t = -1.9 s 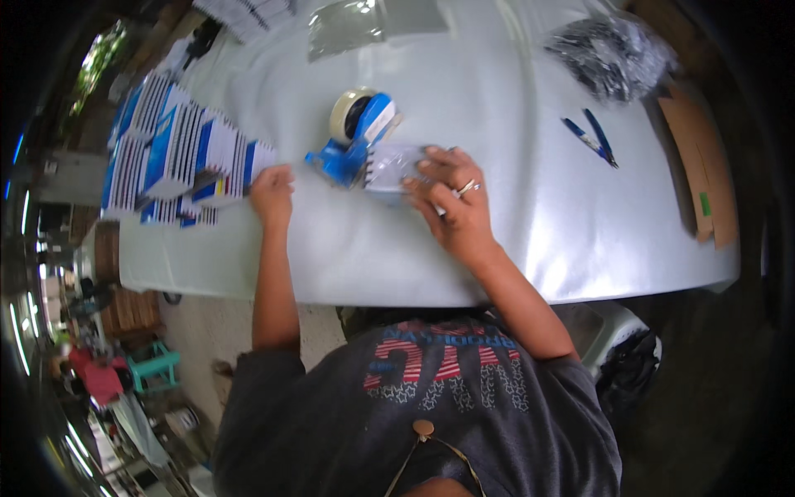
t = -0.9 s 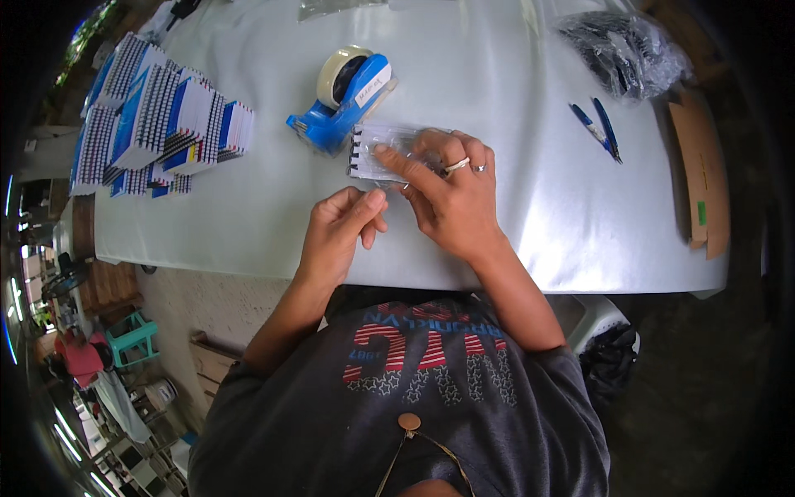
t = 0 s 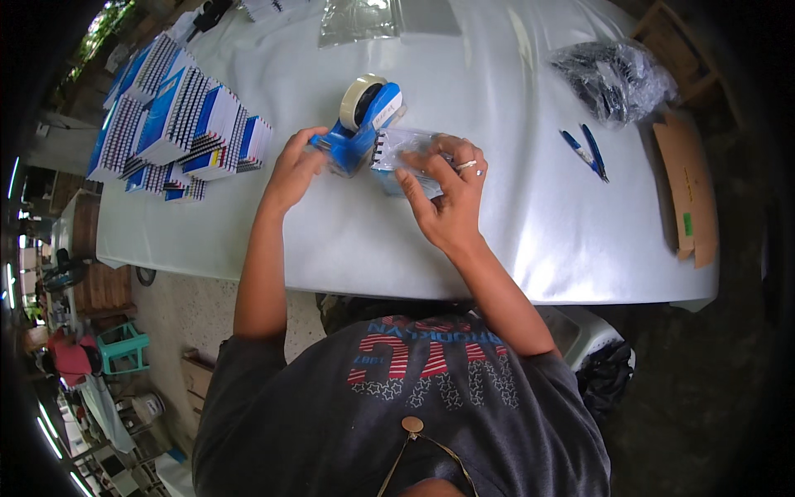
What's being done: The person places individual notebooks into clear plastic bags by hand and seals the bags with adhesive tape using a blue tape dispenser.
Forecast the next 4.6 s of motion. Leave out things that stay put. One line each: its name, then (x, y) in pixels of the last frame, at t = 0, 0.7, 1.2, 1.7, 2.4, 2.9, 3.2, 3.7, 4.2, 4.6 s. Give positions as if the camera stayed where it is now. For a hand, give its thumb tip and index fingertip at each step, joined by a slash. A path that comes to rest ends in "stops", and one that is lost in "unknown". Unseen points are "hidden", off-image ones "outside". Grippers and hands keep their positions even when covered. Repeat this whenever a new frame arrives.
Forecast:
wrapped purple notebook bundle: (410, 160) (409, 159) (413, 157) (412, 158) (412, 181) (435, 208) (473, 189) (461, 217) (451, 191) (497, 103)
left hand: (324, 151)/(323, 128) (295, 172)/(306, 176) (356, 151)/(390, 177) (415, 182)/(413, 213) (370, 190)/(373, 154) (432, 214)/(419, 194) (469, 236)/(438, 160) (458, 243)/(438, 184) (439, 217)/(426, 168) (421, 149)/(418, 132)
right hand: (400, 177)/(411, 158) (427, 184)/(430, 177) (426, 186)/(434, 173) (431, 191)/(425, 154) (428, 178)/(436, 167) (471, 202)/(470, 172) (495, 213)/(491, 186) (436, 260)/(489, 187) (449, 231)/(479, 178) (511, 98)/(498, 112)

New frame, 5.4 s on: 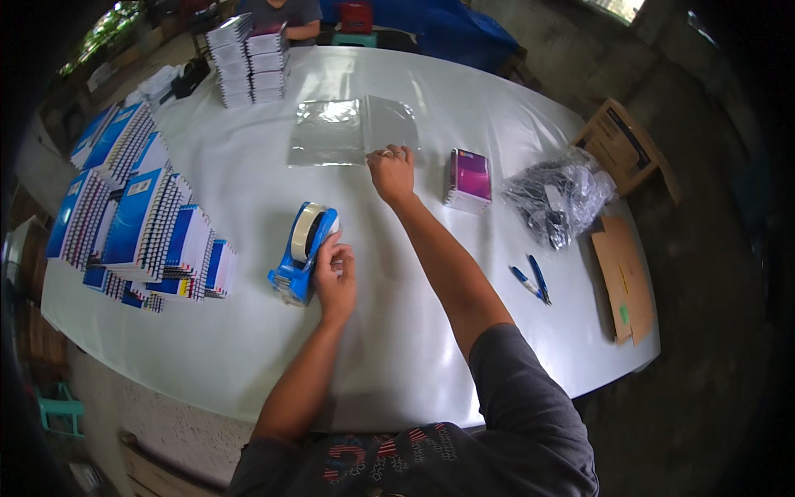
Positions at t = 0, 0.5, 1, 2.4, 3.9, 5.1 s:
stack of blue spiral notebooks: (145, 224) (145, 224) (145, 224) (145, 224) (145, 224) (417, 332)
clear plastic wrapping sheet: (328, 132) (329, 133) (333, 140) (395, 327) (408, 348) (429, 383)
left hand: (351, 254)/(340, 235) (357, 256)/(351, 243) (359, 259)/(354, 247) (343, 285)/(341, 244) (386, 319)/(366, 278) (386, 389)/(340, 322)
right hand: (372, 163)/(367, 159) (336, 160)/(341, 151) (364, 142)/(368, 137) (437, 341)/(463, 312) (425, 361)/(467, 328) (453, 348)/(432, 300)

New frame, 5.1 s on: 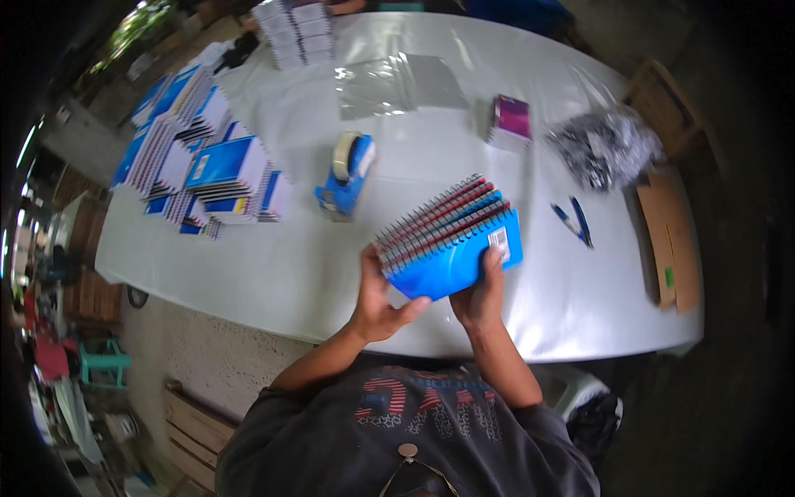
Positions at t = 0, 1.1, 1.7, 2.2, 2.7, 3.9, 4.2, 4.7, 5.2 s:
stack of blue spiral notebooks: (450, 242) (452, 226) (446, 244) (446, 246) (443, 244) (444, 243) (444, 243) (444, 243) (440, 249)
clear plastic wrapping sheet: (429, 286) (429, 286) (429, 286) (429, 286) (429, 286) (444, 262) (463, 265) (475, 271) (467, 264)
left hand: (415, 294)/(379, 231) (447, 249)/(438, 234) (443, 255)/(432, 262) (444, 251)/(435, 267) (428, 233)/(396, 216) (382, 251)/(359, 234) (382, 241)/(375, 240) (425, 244)/(415, 247) (445, 274)/(438, 266)
right hand: (480, 253)/(467, 217) (455, 263)/(475, 239) (455, 263)/(464, 271) (457, 260)/(474, 275) (473, 245)/(491, 241) (501, 264)/(527, 247) (511, 256)/(532, 244) (480, 252)/(485, 267) (453, 268)/(459, 284)

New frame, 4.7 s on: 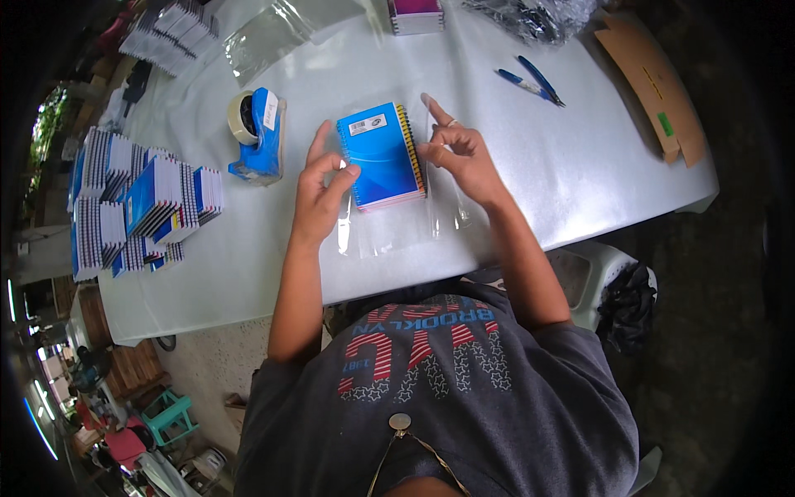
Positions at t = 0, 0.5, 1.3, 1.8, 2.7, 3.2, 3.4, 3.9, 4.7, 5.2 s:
stack of blue spiral notebooks: (381, 157) (380, 165) (387, 172) (384, 170) (388, 169) (389, 170) (391, 171) (391, 168) (389, 169) (385, 171)
clear plastic wrapping sheet: (388, 181) (385, 172) (378, 187) (378, 181) (370, 187) (368, 187) (369, 189) (357, 194) (369, 187) (378, 185)
left hand: (353, 169)/(346, 177) (394, 190)/(383, 185) (395, 112)/(349, 78) (363, 173)/(349, 138) (406, 237)/(355, 178) (382, 244)/(375, 239) (244, 179)/(234, 167) (242, 147)/(251, 153) (246, 189)/(250, 190) (248, 224)/(261, 220)
right hand: (419, 152)/(432, 165) (393, 181)/(410, 195) (383, 193)/(387, 182) (383, 189)/(389, 190) (388, 195)/(394, 198) (395, 196)/(396, 200) (401, 193)/(388, 188) (395, 194)/(368, 145) (393, 192)/(369, 150) (392, 196)/(366, 155)

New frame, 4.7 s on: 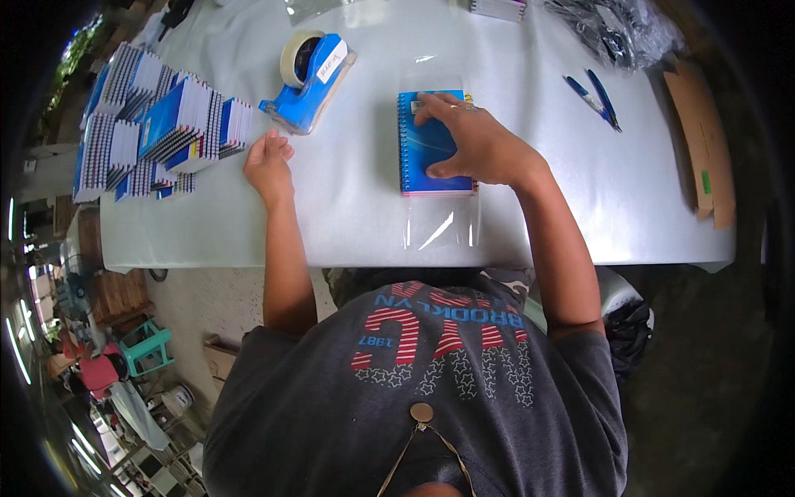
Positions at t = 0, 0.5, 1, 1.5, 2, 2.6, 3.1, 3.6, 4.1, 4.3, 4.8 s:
stack of blue spiral notebooks: (436, 143) (433, 143) (437, 146) (432, 143) (436, 141) (429, 124) stops
clear plastic wrapping sheet: (439, 157) (435, 158) (438, 159) (434, 157) (438, 161) (429, 135) stops
left hand: (276, 130)/(280, 132) (275, 166)/(288, 164) (431, 135)/(409, 145) (390, 151)/(343, 130) (414, 122)/(396, 102) (407, 154)/(364, 112) (424, 163)/(375, 104) (444, 187)/(417, 115) (388, 132)/(419, 104) (372, 116)/(399, 90) (424, 176)/(419, 129)
right hand: (438, 167)/(423, 118) (436, 172)/(419, 122) (437, 169)/(417, 110) (433, 171)/(417, 113) (444, 132)/(476, 106) (446, 152)/(494, 96) (443, 165)/(467, 104) (447, 168)/(445, 121) (441, 167)/(428, 129) stops

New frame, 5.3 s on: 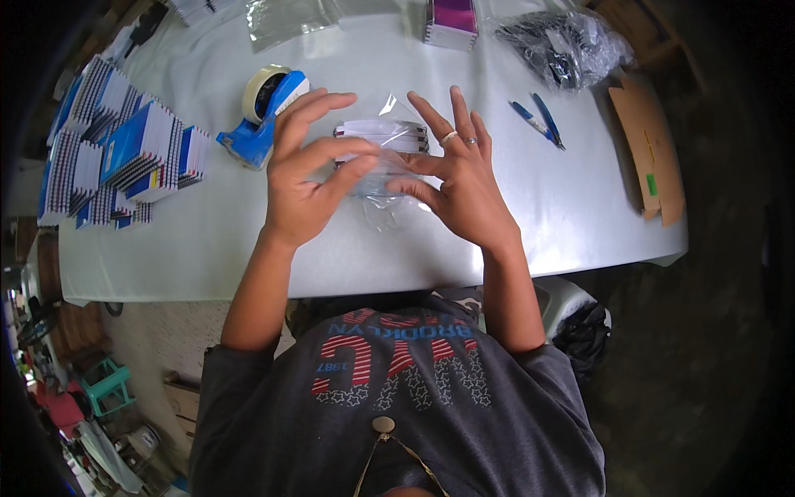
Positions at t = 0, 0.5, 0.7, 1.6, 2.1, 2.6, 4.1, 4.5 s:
left hand: (376, 178)/(368, 149) (375, 169)/(367, 143) (373, 166)/(366, 148) (373, 167)/(366, 154) (376, 160)/(363, 151) (376, 164)/(368, 153) (378, 184)/(382, 142) (379, 180)/(383, 143)
right hand: (391, 190)/(388, 161) (388, 179)/(395, 165) (388, 177)/(393, 160) (416, 70)/(413, 45) (384, 134)/(377, 124) (460, 51)/(454, 27) (390, 176)/(387, 160) (423, 158)/(432, 114)

